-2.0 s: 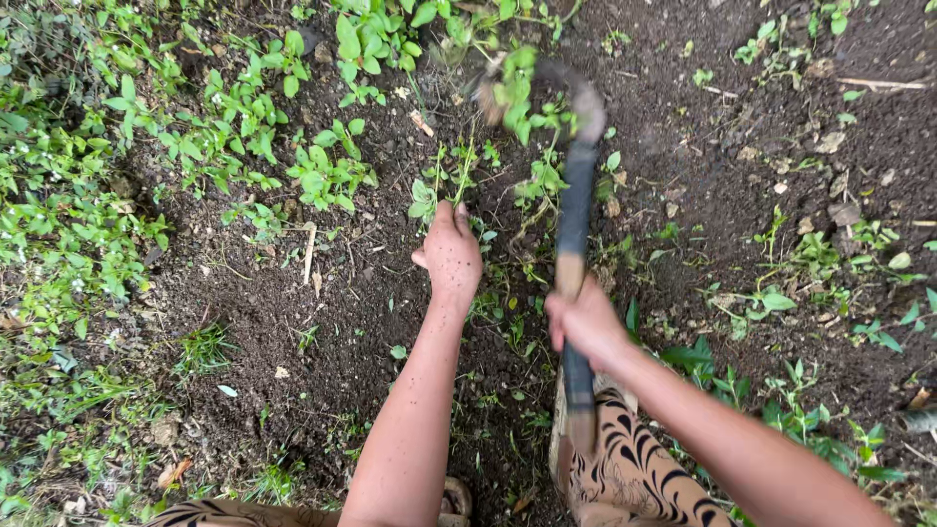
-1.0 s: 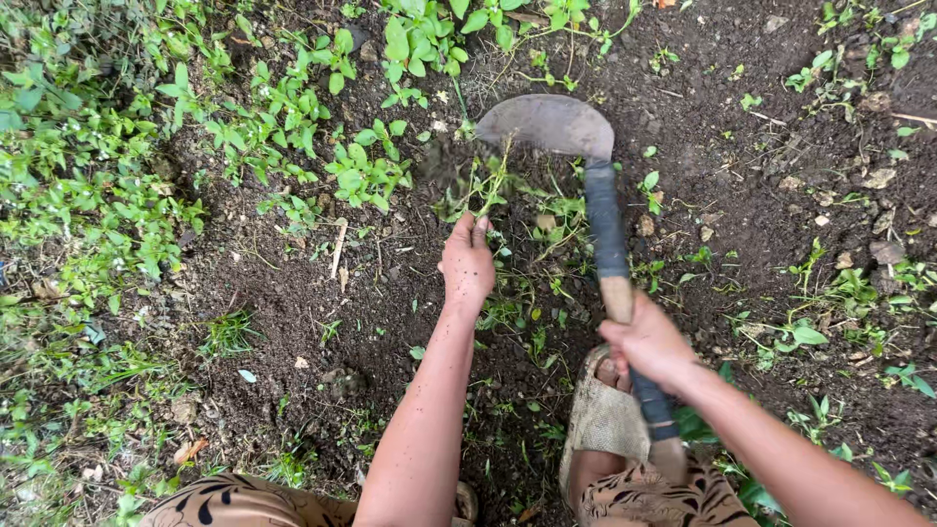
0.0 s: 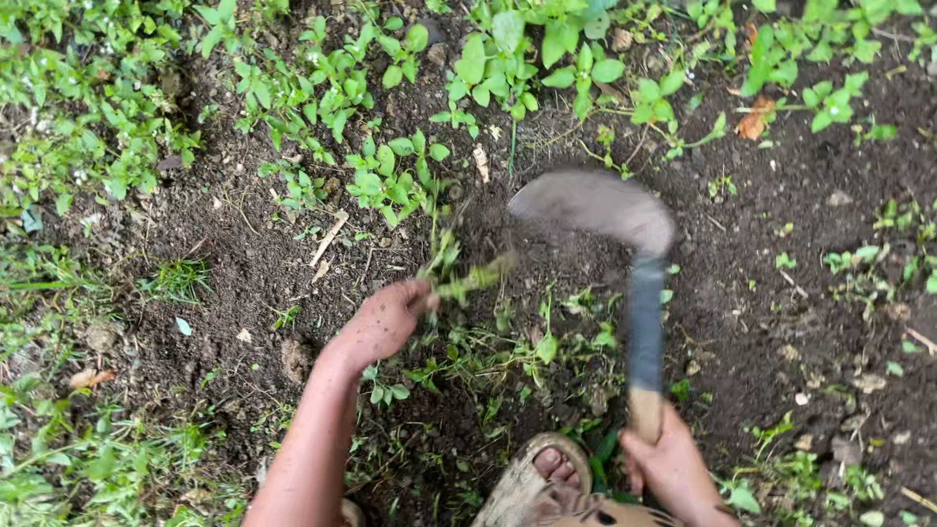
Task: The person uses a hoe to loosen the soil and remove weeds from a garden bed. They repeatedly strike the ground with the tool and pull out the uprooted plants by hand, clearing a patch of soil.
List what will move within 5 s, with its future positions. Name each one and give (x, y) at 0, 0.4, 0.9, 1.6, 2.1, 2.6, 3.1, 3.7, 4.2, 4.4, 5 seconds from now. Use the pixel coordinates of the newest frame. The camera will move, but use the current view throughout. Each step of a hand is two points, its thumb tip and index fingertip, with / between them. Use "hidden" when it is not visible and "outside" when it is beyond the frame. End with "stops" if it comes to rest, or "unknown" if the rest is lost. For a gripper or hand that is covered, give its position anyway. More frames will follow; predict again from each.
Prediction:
curved-blade hoe with taped wooden handle: (646, 315) (598, 306) (554, 281) (549, 244) (546, 230) (535, 230) (484, 238) (472, 178) (461, 194) (415, 320) (666, 200)
small leafy weed clump: (395, 176) (395, 176) (365, 175) (307, 243) (304, 221) (290, 280) hidden hidden hidden hidden hidden
handful of green weed sprigs: (297, 187) (297, 187) (297, 187) (297, 187) (297, 187) (297, 187) (292, 162) (279, 198) (224, 234) (219, 201) hidden
small pile of pulled weeds: (490, 359) (490, 359) (490, 359) (490, 359) (490, 359) (490, 359) (490, 359) (490, 359) (490, 359) (490, 359) (458, 383)
left hand: (430, 302)/(436, 313) (477, 271)/(469, 272) (403, 211)/(403, 216) (327, 238)/(315, 264) (316, 234)/(320, 228) (298, 280)/(320, 280) (317, 172)/(256, 159) (273, 208)/(266, 194) (229, 249)/(245, 243) (225, 221)/(222, 225) (494, 368)/(491, 324)
right hand: (628, 436)/(634, 410) (603, 405)/(619, 364) (550, 373)/(569, 342) (521, 353)/(536, 339) (520, 339)/(537, 321) (507, 346)/(526, 330) (482, 346)/(494, 320) (425, 297)/(447, 274) (434, 308)/(452, 285) (457, 413)/(463, 353) (566, 276)/(577, 270)

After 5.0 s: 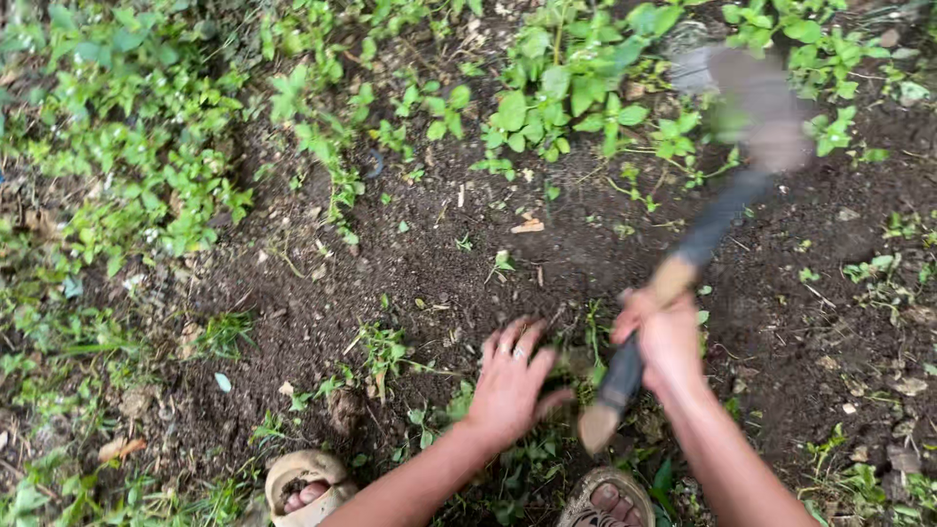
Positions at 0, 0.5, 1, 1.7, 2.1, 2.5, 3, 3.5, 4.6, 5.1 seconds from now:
curved-blade hoe with taped wooden handle: (714, 222) (863, 229) (834, 258) (822, 268) (786, 279) (733, 276) (612, 268) (578, 271) (647, 262) (620, 279)
small pile of pulled weeds: (505, 425) (454, 443) (504, 485) (504, 485) hidden hidden hidden hidden hidden hidden
broad-leaved weed bunch: (530, 120) (530, 120) (530, 120) (530, 120) (530, 110) (531, 101) (505, 126) (536, 184) (502, 281) (442, 331)
left hand: (563, 397)/(555, 353) (485, 491)/(524, 467) (532, 409)/(557, 398) (551, 255)/(553, 253) (628, 210)/(662, 183) (594, 149)/(622, 107) (518, 153)/(517, 148) (495, 194)/(497, 192) (437, 248)/(448, 249) (468, 159)/(481, 108)
right hand: (625, 300)/(633, 294) (737, 305)/(745, 302) (736, 345)/(739, 338) (769, 359)/(779, 349) (820, 350)/(759, 346) (706, 351)/(701, 337) (540, 360)/(549, 348) (529, 379)/(538, 374) (573, 378)/(581, 381) (580, 405)/(586, 397)

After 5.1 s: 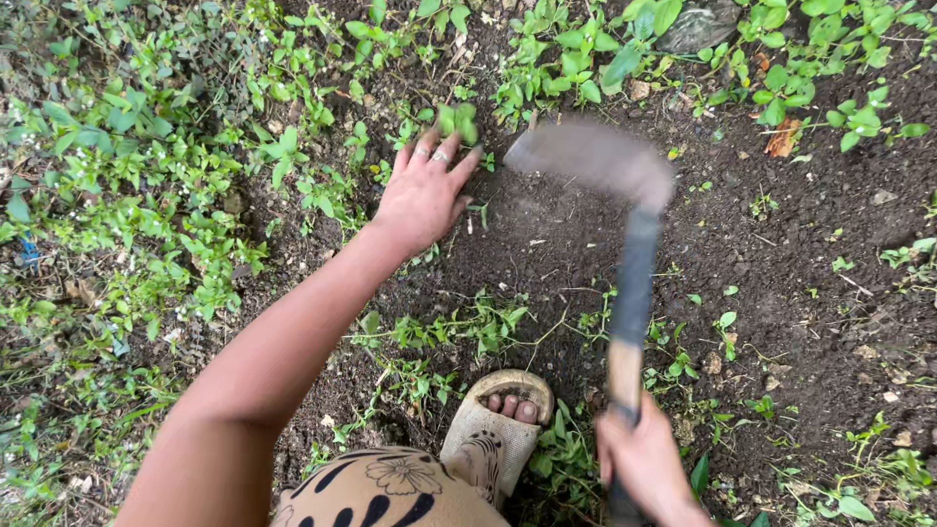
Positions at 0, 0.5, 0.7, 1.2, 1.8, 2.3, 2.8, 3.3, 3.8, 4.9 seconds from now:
curved-blade hoe with taped wooden handle: (634, 290) (619, 244) (538, 283) (556, 320) (516, 236) (536, 243) (525, 212) (508, 226) (429, 164) (438, 231)
left hand: (466, 194)/(472, 140) (404, 215)/(417, 199) (402, 220)/(414, 201) (427, 271)/(413, 264) (377, 230)/(383, 223) (385, 260)/(374, 253) (325, 263)/(327, 251) (366, 357)/(361, 355) (294, 244)/(279, 200) (298, 260)/(301, 243)
right hand: (602, 420)/(608, 411) (560, 368)/(567, 359) (521, 399)/(529, 381) (554, 449)/(561, 429) (518, 363)/(525, 343) (528, 378)/(536, 368) (508, 355)/(517, 337) (499, 372)/(508, 354) (453, 320)/(461, 301) (505, 320)/(497, 289)

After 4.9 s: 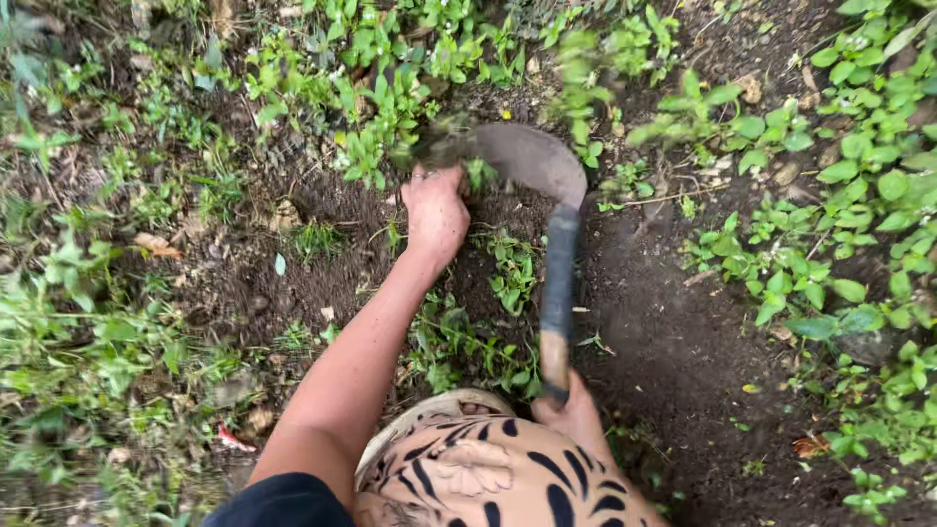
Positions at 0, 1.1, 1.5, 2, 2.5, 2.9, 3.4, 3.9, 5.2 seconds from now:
curved-blade hoe with taped wooden handle: (558, 278) (523, 283) (630, 194) (564, 221) (515, 229) (529, 215) (475, 226) (461, 207) (370, 199)
grass tuft with soil: (313, 240) (313, 240) (313, 240) (313, 240) (313, 240) (318, 239) (311, 289) (332, 358) (202, 401)
left hand: (445, 197)/(458, 184) (476, 199)/(474, 186) (387, 166)/(386, 150) (386, 182)/(394, 163) (366, 195)/(368, 177) (372, 252)/(361, 240) (325, 287)/(292, 286) (339, 372)/(337, 342) (233, 249)/(244, 251)
right hand: (545, 393)/(558, 364) (515, 401)/(522, 376) (532, 324)/(551, 314) (472, 345)/(489, 327) (471, 358)/(481, 337) (477, 361)/(489, 336) (461, 370)/(469, 339) (461, 352)/(467, 323) (377, 336)/(385, 316)

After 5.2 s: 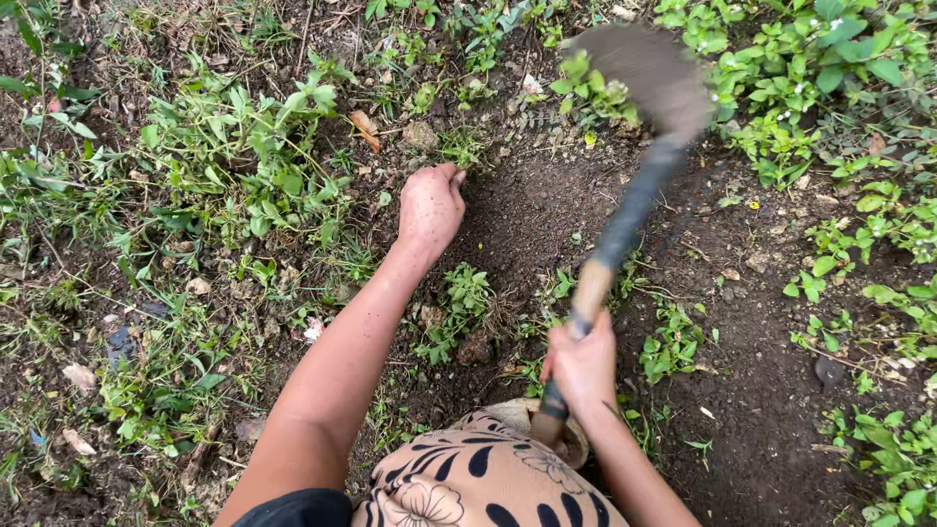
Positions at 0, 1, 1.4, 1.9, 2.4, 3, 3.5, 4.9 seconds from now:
curved-blade hoe with taped wooden handle: (631, 212) (527, 245) (565, 217) (618, 164) (721, 99) (612, 90) (596, 101) (559, 115)
large tangle of leafy weeds: (249, 158) (249, 158) (249, 158) (249, 158) (249, 158) (249, 158) (249, 158) (209, 114)
left hand: (455, 178)/(456, 184) (447, 187)/(448, 184) (449, 190)/(452, 189) (443, 270)/(436, 214) (476, 66)/(491, 14) (429, 111)/(431, 110) (426, 115)/(430, 114) (300, 128)/(217, 34)
right hand: (552, 332)/(567, 318) (498, 360)/(505, 357) (517, 339)/(522, 331) (541, 286)/(554, 279) (602, 242)/(614, 236) (529, 227)/(543, 224) (519, 224)/(527, 224) (512, 263)/(524, 250)

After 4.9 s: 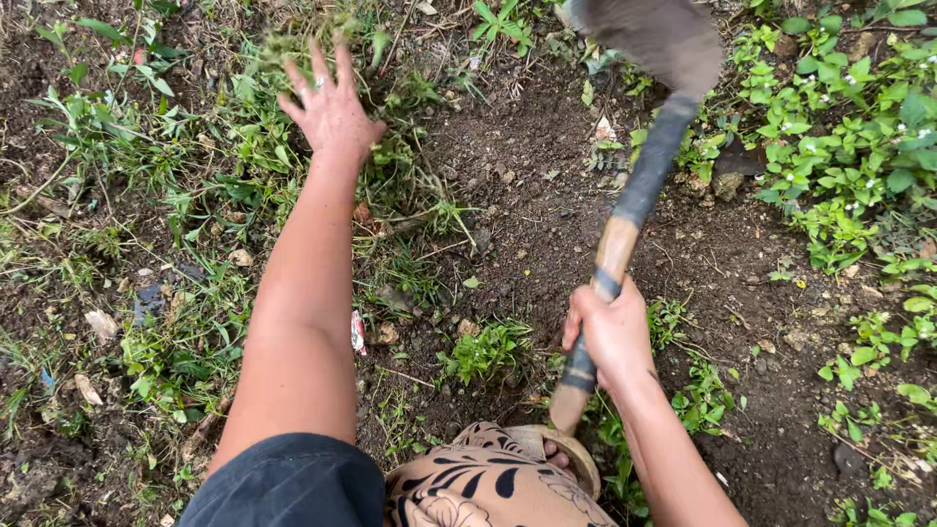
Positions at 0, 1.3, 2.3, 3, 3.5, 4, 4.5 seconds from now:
curved-blade hoe with taped wooden handle: (651, 168) (517, 259) (570, 208) outside (933, 370) (915, 376) (770, 297)
large tangle of leafy weeds: (315, 102) (258, 312) (258, 312) hidden hidden hidden hidden
dark flat shard: (739, 161) (739, 161) (739, 161) (750, 154) (781, 202) (805, 307) (805, 307)
small tan stone: (728, 186) (728, 186) (728, 186) (736, 250) (742, 301) (706, 435) hidden
left hand: (384, 129)/(333, 28) (279, 198)/(267, 200) (377, 303)/(387, 287) (733, 213)/(762, 182) (726, 291)/(728, 270) (725, 336)/(742, 325) (629, 141)/(623, 124)
right hand: (575, 299)/(588, 288) (534, 391)/(537, 370) (522, 327)/(537, 315) (852, 399)/(873, 422) (789, 432)/(804, 441) (770, 432)/(783, 443) (683, 381)/(698, 381)

